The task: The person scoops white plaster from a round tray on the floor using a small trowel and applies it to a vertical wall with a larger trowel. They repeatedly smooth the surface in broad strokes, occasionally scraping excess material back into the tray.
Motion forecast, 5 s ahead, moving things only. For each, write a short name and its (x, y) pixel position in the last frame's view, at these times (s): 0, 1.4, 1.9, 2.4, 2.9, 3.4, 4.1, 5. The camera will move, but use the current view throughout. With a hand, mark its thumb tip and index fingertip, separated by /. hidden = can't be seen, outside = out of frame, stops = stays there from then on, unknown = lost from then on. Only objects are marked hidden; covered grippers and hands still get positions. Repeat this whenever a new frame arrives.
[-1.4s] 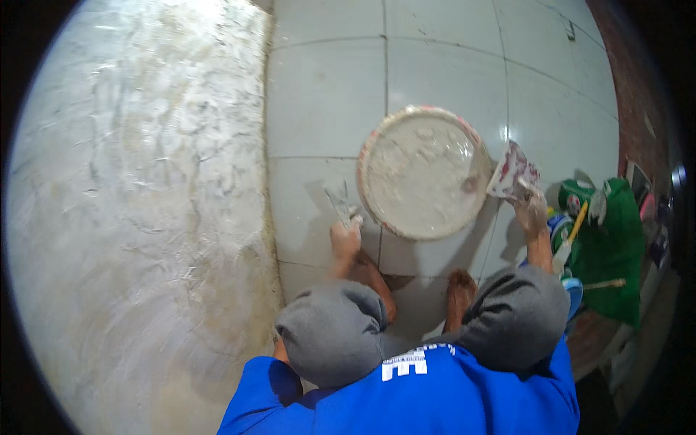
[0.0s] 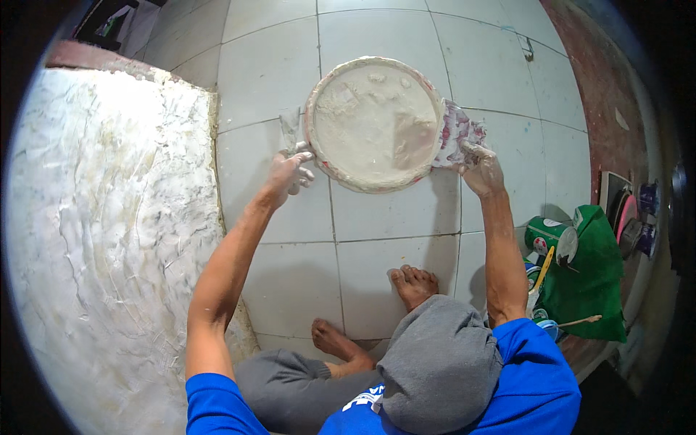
small narrow trowel: (289, 136) (321, 151) (280, 157) (351, 162) (386, 146) (399, 127) (402, 111) (368, 105)
wide red-stained trowel: (458, 137) (466, 149) (467, 148) (474, 150) (473, 147) (475, 140) (454, 87) (405, 105)
left hand: (306, 158)/(307, 151) (292, 169)/(309, 166) (271, 182)/(267, 183) (335, 184)/(331, 178) (375, 164)/(371, 157) (393, 142)/(388, 136) (390, 126)/(389, 115) (349, 126)/(348, 112)
right hand: (463, 148)/(456, 140) (477, 162)/(472, 155) (481, 160)/(473, 154) (484, 160)/(480, 152) (483, 158)/(480, 150) (486, 150)/(482, 141) (467, 96)/(462, 89) (421, 111)/(410, 98)

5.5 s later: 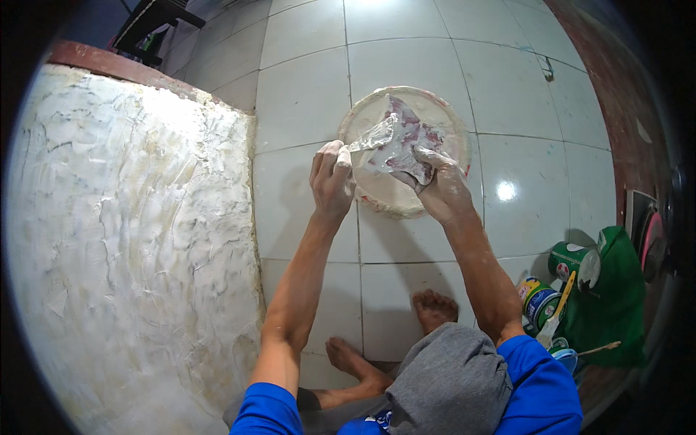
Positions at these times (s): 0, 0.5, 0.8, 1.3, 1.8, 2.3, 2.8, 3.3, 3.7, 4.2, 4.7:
small narrow trowel: (368, 141) (371, 147) (372, 160) (249, 278) (246, 382) (243, 402) (250, 390) (252, 389) (244, 377) (257, 377) (255, 378)
wide red-stained trowel: (405, 139) (419, 144) (444, 149) (340, 182) (274, 164) (249, 129) (162, 167) (251, 138) (187, 161) (195, 115) (237, 115)
left hand: (347, 163)/(347, 150) (351, 173)/(355, 161) (349, 185)/(354, 175) (252, 300)/(242, 289) (252, 397)/(250, 398) (253, 412)/(250, 412) (258, 403)/(254, 401) (261, 403)/(258, 403) (255, 392)/(253, 388) (263, 390)/(257, 386) (261, 390)/(256, 385)
right hand: (422, 147)/(406, 139) (439, 151)/(427, 145) (456, 153)/(449, 144) (355, 185)/(347, 173) (281, 163)/(276, 156) (247, 124)/(248, 123) (179, 170)/(175, 159) (252, 135)/(250, 135) (197, 163)/(191, 156) (206, 130)/(198, 116) (242, 102)/(235, 113)

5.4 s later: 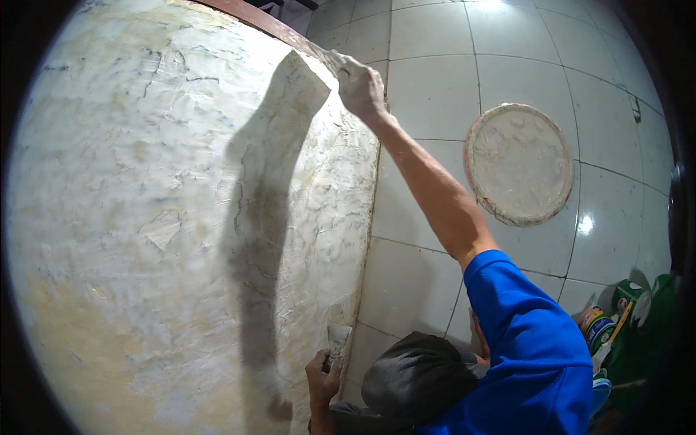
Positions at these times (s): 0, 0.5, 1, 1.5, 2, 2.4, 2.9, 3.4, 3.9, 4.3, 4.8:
wide red-stained trowel: (329, 62) (363, 83) (332, 61) (332, 66) (355, 106) (352, 84) (390, 117) (375, 109) (387, 96) (372, 178) (396, 117)
right hand: (341, 64)/(336, 56) (372, 83)/(366, 77) (348, 67)/(338, 55) (349, 71)/(342, 60) (351, 110)/(344, 97) (359, 89)/(358, 78) (394, 128)/(388, 114) (381, 125)/(376, 112) (398, 105)/(392, 94) (386, 182)/(380, 167) (401, 111)/(398, 112)

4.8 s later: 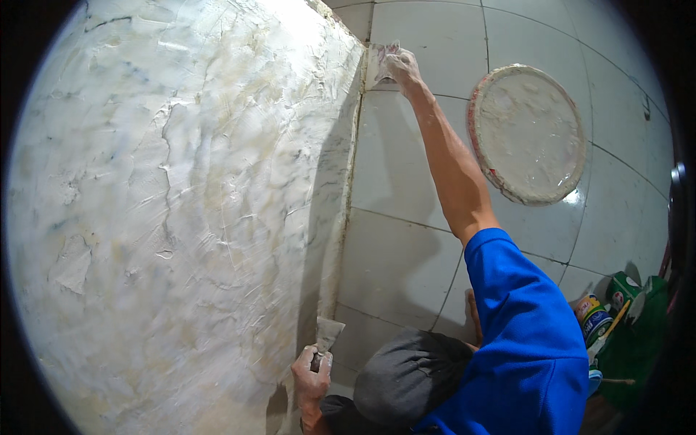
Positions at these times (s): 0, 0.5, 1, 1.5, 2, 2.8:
small narrow trowel: (326, 337) (327, 338) (327, 333) (327, 341) (324, 336) (321, 353)
wide red-stained trowel: (380, 65) (348, 84) (388, 60) (351, 64) (337, 117) (310, 87)
left hand: (327, 356)/(322, 353) (327, 357)/(321, 353) (327, 353)/(323, 350) (328, 360)/(322, 357) (325, 356)/(319, 354) (321, 369)/(316, 365)
right hand: (386, 59)/(382, 60) (344, 86)/(344, 86) (395, 49)/(389, 52) (352, 65)/(348, 54) (347, 130)/(338, 110) (334, 105)/(319, 85)

